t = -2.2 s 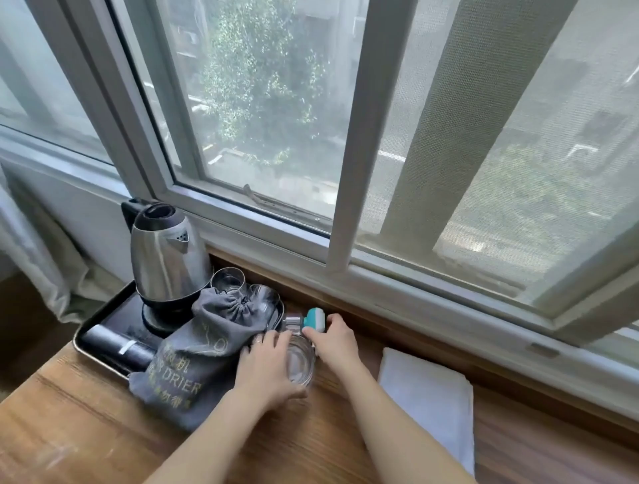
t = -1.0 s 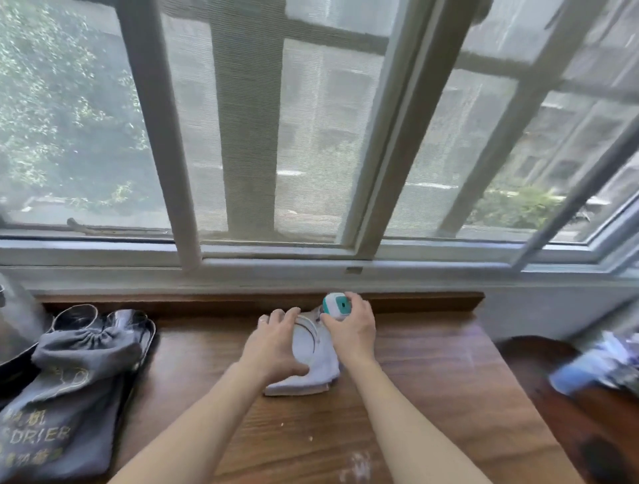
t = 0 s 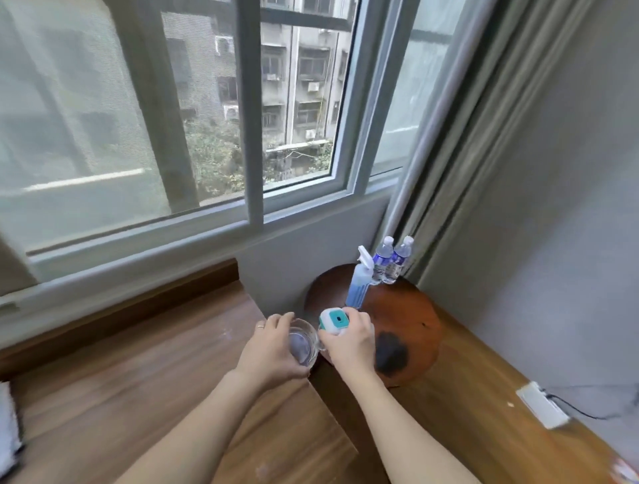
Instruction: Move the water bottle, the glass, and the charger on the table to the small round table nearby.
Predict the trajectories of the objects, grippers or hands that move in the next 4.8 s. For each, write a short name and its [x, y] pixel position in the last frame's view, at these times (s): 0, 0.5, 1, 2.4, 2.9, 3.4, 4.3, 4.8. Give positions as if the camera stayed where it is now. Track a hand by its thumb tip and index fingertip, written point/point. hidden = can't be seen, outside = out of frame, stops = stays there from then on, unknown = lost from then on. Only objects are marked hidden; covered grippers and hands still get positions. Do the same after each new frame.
clear glass dish: [300, 344] [362, 327] [399, 303] [381, 297] [383, 294] [392, 283] [382, 289] [382, 289]
teal and white plug-in charger: [333, 320] [402, 314] [429, 284] [410, 271] [410, 273] [416, 262] [411, 270] [411, 270]
left hand: [312, 367]/[292, 311] [371, 344]/[363, 299] [410, 315]/[399, 285] [395, 299]/[379, 288] [398, 299]/[380, 280] [402, 281]/[394, 272] [305, 275]/[296, 261] [183, 311]/[164, 295]
right hand: [321, 326]/[344, 308] [390, 318]/[412, 306] [417, 288]/[434, 280] [402, 280]/[411, 270] [400, 282]/[413, 270] [407, 268]/[417, 259] [310, 258]/[316, 250] [188, 295]/[195, 278]

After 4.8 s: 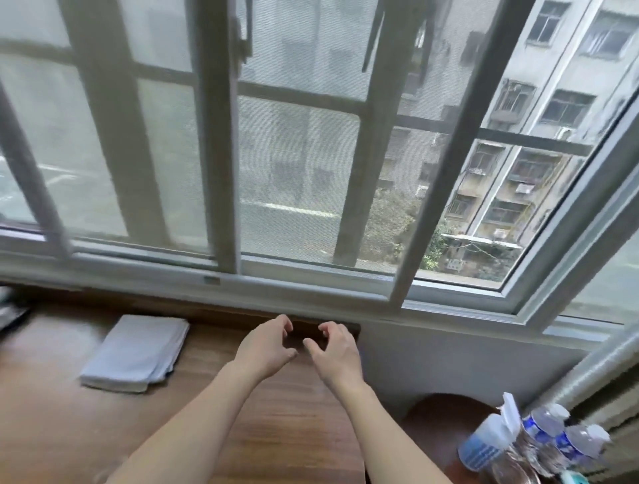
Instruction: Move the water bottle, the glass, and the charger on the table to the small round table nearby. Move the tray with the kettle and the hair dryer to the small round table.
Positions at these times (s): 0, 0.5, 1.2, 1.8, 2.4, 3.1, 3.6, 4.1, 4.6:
black tray: [10, 314] [10, 314] [10, 314] [10, 314] outside outside outside outside outside
left hand: [298, 348]/[292, 326] [146, 386]/[136, 363] outside outside outside outside outside outside outside
right hand: [308, 337]/[319, 326] [160, 369]/[178, 348] outside outside outside outside outside outside outside/[41, 361]

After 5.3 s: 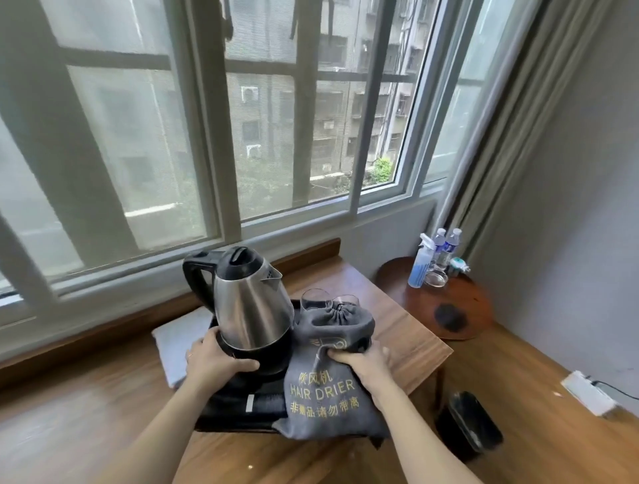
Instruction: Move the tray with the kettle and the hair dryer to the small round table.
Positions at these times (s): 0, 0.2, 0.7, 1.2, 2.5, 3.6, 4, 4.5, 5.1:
black tray: [272, 383] [325, 363] [396, 319] [438, 309] [448, 321] [442, 323] [447, 317] [443, 280] [443, 280]
steel electric kettle: [251, 304] [305, 289] [388, 258] [426, 259] [423, 292] [414, 297] [419, 293] stops
gray hair dryer bag: [327, 374] [369, 362] [431, 339] [466, 332] [462, 342] [455, 342] [458, 337] [443, 318] [443, 318]
left hand: [259, 364]/[221, 330] [314, 342]/[274, 312] [390, 297]/[358, 272] [434, 289]/[400, 272] [444, 309]/[417, 299] [440, 310]/[411, 300] [444, 304]/[417, 291] [429, 280]/[401, 263] [441, 245]/[419, 235]
right hand: [326, 348]/[349, 342] [375, 333]/[394, 332] [446, 300]/[463, 315] [486, 292]/[500, 308] [475, 308]/[486, 310] [467, 307]/[477, 304] [471, 302]/[482, 298] [462, 270]/[476, 262] [448, 244]/[454, 235]

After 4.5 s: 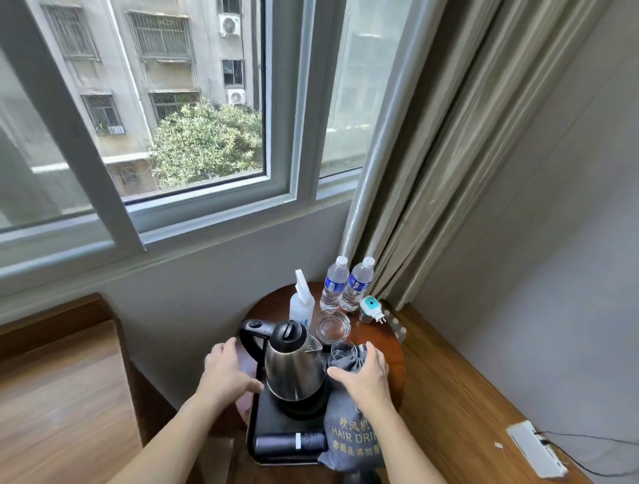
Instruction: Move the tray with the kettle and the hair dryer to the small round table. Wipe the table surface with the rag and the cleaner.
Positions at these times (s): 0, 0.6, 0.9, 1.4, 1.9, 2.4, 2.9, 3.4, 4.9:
white and blue spray bottle: [302, 304] [302, 304] [302, 304] [300, 303] [284, 270] [172, 305] outside outside outside
left hand: [262, 385]/[232, 338] [298, 314]/[274, 283] [301, 302]/[287, 282] [277, 297]/[281, 283] [248, 283]/[252, 271] [144, 314]/[125, 290] outside outside outside
right hand: [329, 366]/[370, 340] [314, 312]/[341, 285] [317, 305]/[326, 278] [289, 306]/[293, 287] [262, 257]/[274, 252] [120, 283]/[146, 269] outside outside outside

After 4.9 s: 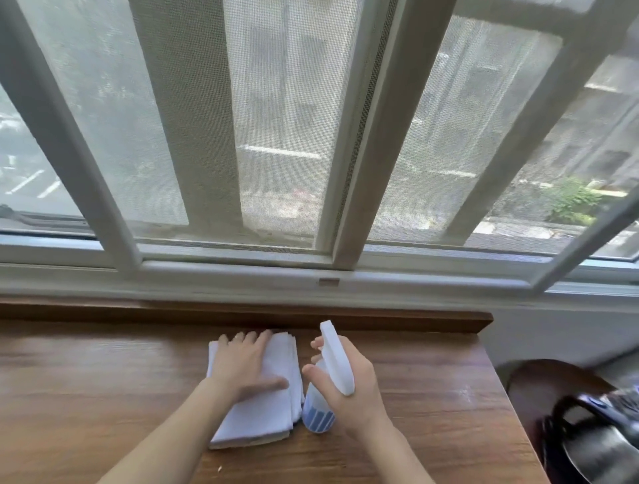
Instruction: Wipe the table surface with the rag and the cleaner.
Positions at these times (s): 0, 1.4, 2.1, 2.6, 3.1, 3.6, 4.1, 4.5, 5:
white and blue spray bottle: [323, 389] [277, 418] outside outside outside outside outside outside outside
folded white rag: [255, 389] [175, 393] outside outside outside outside outside outside outside
left hand: [288, 376]/[269, 326] [224, 359]/[181, 344] outside outside outside outside outside outside outside
right hand: [305, 366]/[313, 347] [249, 388]/[264, 371] outside outside outside outside outside outside outside

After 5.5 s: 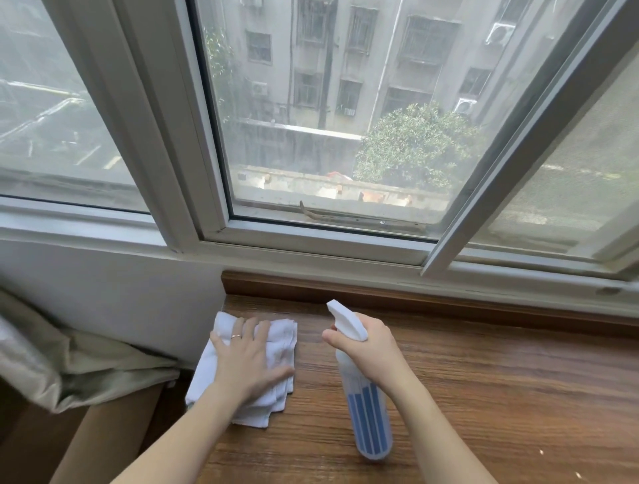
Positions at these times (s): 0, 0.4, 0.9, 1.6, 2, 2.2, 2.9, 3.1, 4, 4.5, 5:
white and blue spray bottle: [359, 385] [357, 384] [360, 384] [359, 382] [359, 384] [358, 388] [359, 394] [359, 394] [357, 429] outside outside
folded white rag: [245, 368] [246, 366] [252, 349] [249, 352] [247, 355] [239, 390] [247, 348] [239, 384] [239, 373] [226, 423] [226, 427]
left hand: [294, 364]/[269, 330] [293, 349]/[268, 312] [293, 332]/[272, 310] [289, 337]/[263, 321] [289, 338]/[265, 321] [281, 375]/[258, 356] [286, 329]/[263, 314] [279, 372]/[257, 353] [282, 354]/[259, 336] [276, 404]/[252, 379] [273, 433]/[252, 372]
right hand: [323, 330]/[339, 339] [321, 332]/[336, 341] [325, 334]/[339, 341] [324, 330]/[342, 341] [322, 333]/[338, 342] [320, 336]/[340, 346] [321, 343]/[344, 354] [322, 342]/[341, 352] [316, 370]/[334, 379] [321, 447]/[354, 466] outside

